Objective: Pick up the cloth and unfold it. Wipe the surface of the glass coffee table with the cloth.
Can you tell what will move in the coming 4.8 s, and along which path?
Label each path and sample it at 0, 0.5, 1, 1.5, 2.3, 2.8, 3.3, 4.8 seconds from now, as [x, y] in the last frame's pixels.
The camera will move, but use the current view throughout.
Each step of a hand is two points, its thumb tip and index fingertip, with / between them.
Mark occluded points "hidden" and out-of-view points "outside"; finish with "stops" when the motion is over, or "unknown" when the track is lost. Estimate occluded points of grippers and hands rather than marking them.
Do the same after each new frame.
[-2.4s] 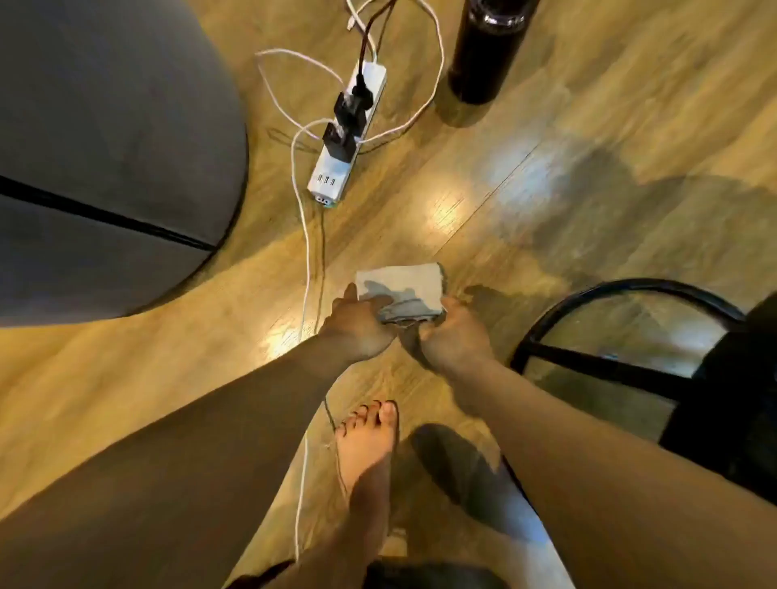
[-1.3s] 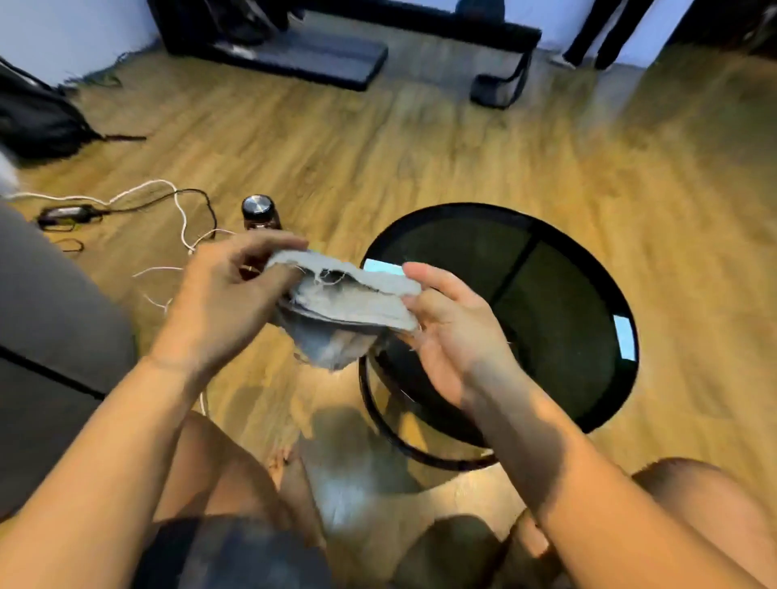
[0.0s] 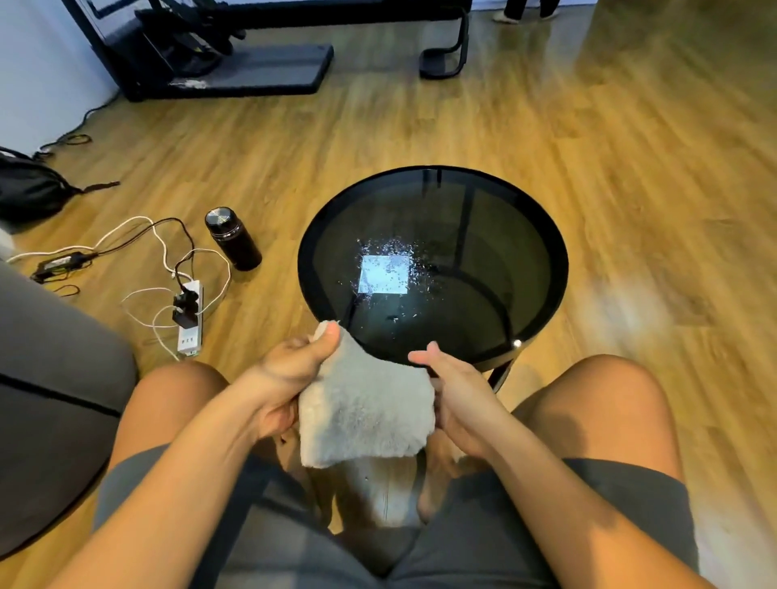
light grey cloth: [364, 403] [387, 402] [463, 346] [422, 327] [535, 280] [358, 317] [544, 281] [375, 288]
left hand: [346, 335]/[350, 357] [366, 426]/[371, 393] [403, 338]/[394, 313] [358, 289]/[352, 267] [353, 278]/[343, 257] [332, 270]/[338, 254] [352, 278]/[347, 261] [338, 275]/[334, 257]
right hand: [416, 350]/[401, 358] [405, 419]/[404, 392] [460, 324]/[495, 294] [386, 328]/[406, 309] [524, 259]/[533, 249] [341, 328]/[345, 321] [533, 265]/[543, 254] [376, 289]/[369, 279]

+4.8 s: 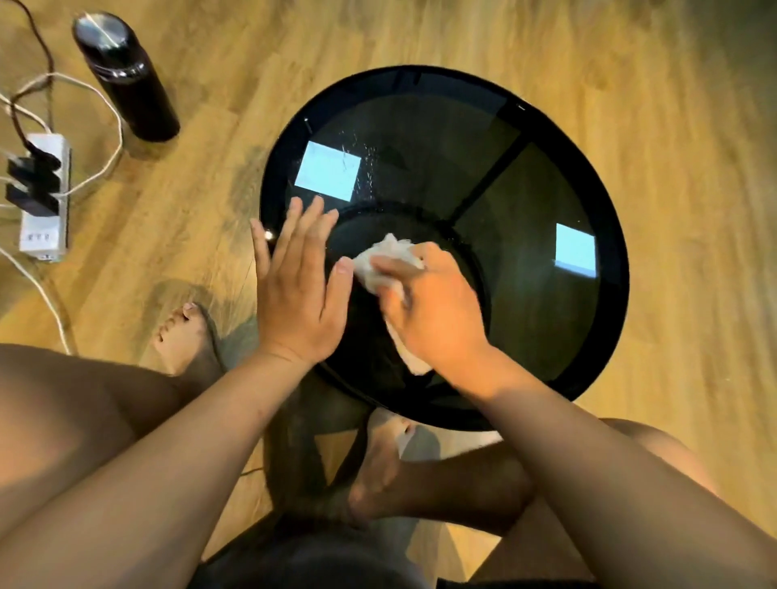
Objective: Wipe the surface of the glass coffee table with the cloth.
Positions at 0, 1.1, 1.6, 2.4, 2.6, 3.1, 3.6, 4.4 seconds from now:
light grey cloth: [391, 282] [597, 354] [340, 274] [363, 381] [368, 350] [367, 103] [364, 335] [487, 419]
left hand: [341, 256]/[334, 214] [319, 241]/[305, 201] [275, 211]/[249, 182] [319, 202]/[303, 157] [352, 249]/[334, 197] [357, 250]/[331, 197] [346, 250]/[331, 205] [475, 362]/[456, 348]
right hand: [393, 287]/[381, 263] [591, 330]/[593, 307] [339, 293]/[320, 273] [354, 402]/[352, 363] [370, 365]/[366, 333] [355, 83]/[362, 77] [336, 350]/[331, 321] [514, 400]/[509, 358]

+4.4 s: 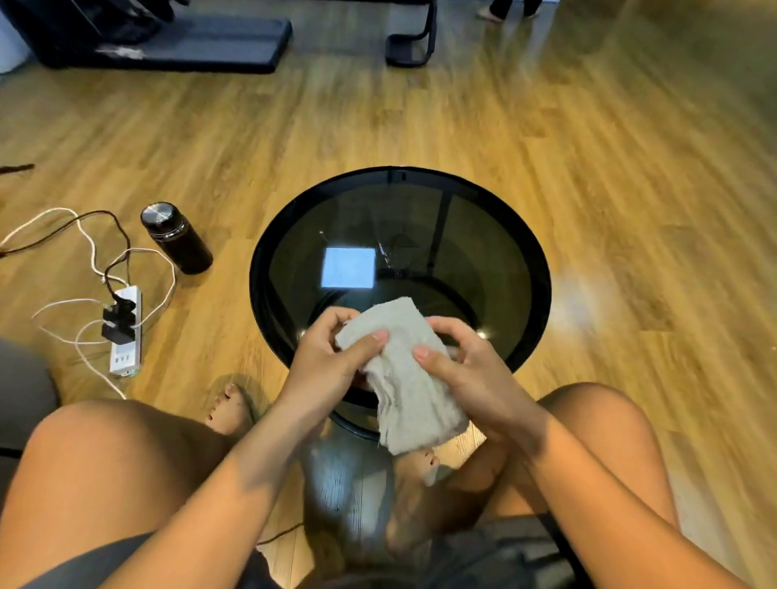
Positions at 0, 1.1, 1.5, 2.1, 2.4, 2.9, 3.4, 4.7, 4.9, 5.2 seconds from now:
light grey cloth: [403, 370] [454, 272] [328, 343] [371, 303] [361, 316] [421, 252] [460, 250] [295, 230] [299, 236] [487, 216]
left hand: [382, 331]/[369, 327] [339, 311]/[325, 278] [305, 300]/[299, 273] [315, 302]/[302, 271] [318, 295]/[307, 263] [313, 290]/[298, 261] [306, 294]/[291, 267] [306, 275]/[281, 243] stops
right hand: [412, 349]/[413, 328] [441, 266]/[447, 254] [333, 346]/[327, 330] [359, 320]/[367, 298] [366, 329]/[356, 305] [404, 251]/[405, 242] [460, 247]/[459, 232] [293, 232]/[294, 222] [315, 233]/[310, 219] [482, 207]/[485, 212]

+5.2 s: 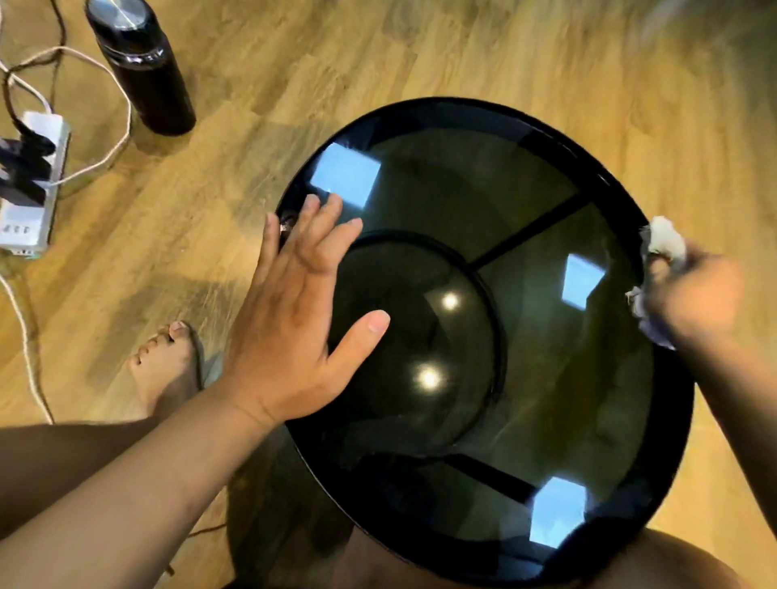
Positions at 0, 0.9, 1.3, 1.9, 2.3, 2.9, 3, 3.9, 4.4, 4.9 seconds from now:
light grey cloth: [657, 277] [650, 321] [518, 131] [415, 525] [646, 413] [500, 562] [481, 559] [507, 451] [530, 380] [461, 400]
left hand: [381, 300]/[355, 221] [380, 303]/[354, 225] [373, 296]/[346, 217] [436, 500]/[452, 408] [435, 538]/[435, 423] outside/[455, 484] [452, 573]/[443, 480] [405, 435]/[374, 383] [408, 394]/[392, 320] [395, 385]/[376, 311]
right hand: [660, 263]/[651, 267] [651, 308]/[645, 281] [512, 123]/[507, 127] [409, 553]/[391, 506] [621, 443]/[621, 401] [550, 536]/[524, 535] [548, 546]/[510, 531] [585, 441]/[595, 408] [539, 402]/[537, 351] [422, 442]/[421, 396]

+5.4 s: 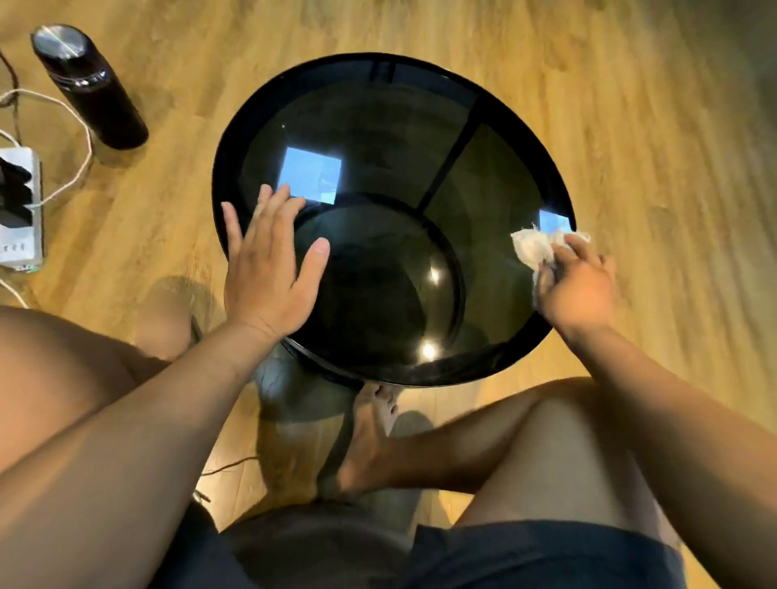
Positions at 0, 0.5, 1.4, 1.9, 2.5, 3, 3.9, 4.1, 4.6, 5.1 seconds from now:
light grey cloth: [540, 253] [311, 272] [311, 223] [496, 223] [401, 190] [372, 193] [501, 187] [304, 167] [401, 67] [392, 145]
left hand: [316, 238]/[301, 203] [272, 212]/[262, 184] [302, 226]/[286, 191] [302, 223]/[275, 187] [293, 217]/[260, 179] [300, 222]/[269, 184] [281, 219]/[257, 189] [281, 221]/[256, 187] [284, 213]/[258, 183] [283, 209]/[257, 177]
right hand: [548, 267]/[553, 256] [292, 319]/[288, 305] [314, 254]/[305, 230] [482, 235]/[491, 222] [420, 207]/[422, 195] [371, 208]/[373, 195] [477, 196]/[484, 193] [291, 173]/[297, 161] [401, 72]/[404, 63] [379, 167]/[377, 156]

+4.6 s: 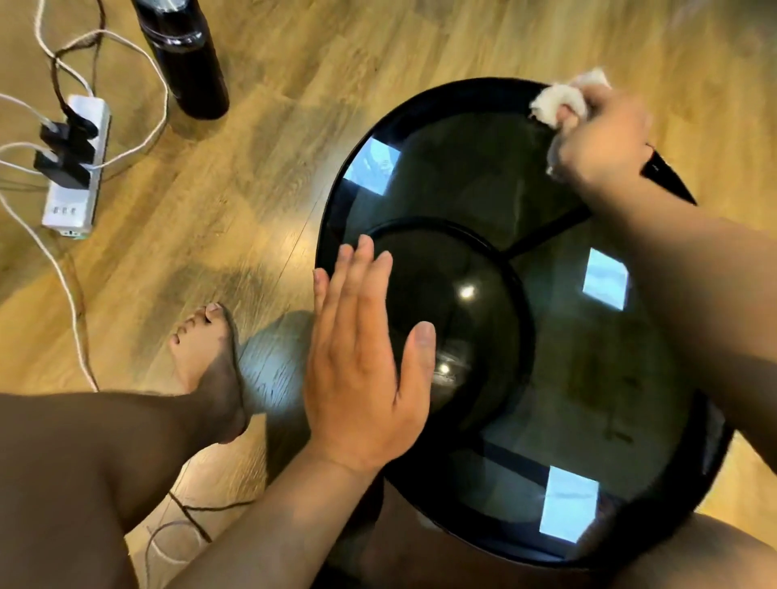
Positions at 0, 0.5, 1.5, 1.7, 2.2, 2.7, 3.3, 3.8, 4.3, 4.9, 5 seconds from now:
light grey cloth: [566, 109] [553, 224] [407, 455] [564, 440] [623, 315] [392, 218] [705, 307] [433, 551] outside [500, 542] [434, 402]
left hand: [415, 311]/[381, 252] [416, 308]/[383, 246] [416, 315]/[385, 253] [417, 316]/[386, 254] [407, 309]/[380, 254] [396, 306]/[360, 244] [403, 307]/[369, 246] [396, 351]/[404, 322] outside/[592, 559] [411, 416]/[442, 370] [356, 289]/[380, 241]
right hand: [567, 117]/[568, 104] [528, 248]/[523, 228] [430, 498]/[421, 446] [596, 465]/[592, 418] [623, 327]/[628, 307] [405, 235]/[400, 197] [690, 329]/[696, 306] [421, 517]/[407, 472] outside/[578, 541] [577, 576]/[570, 499] [499, 432]/[505, 393]

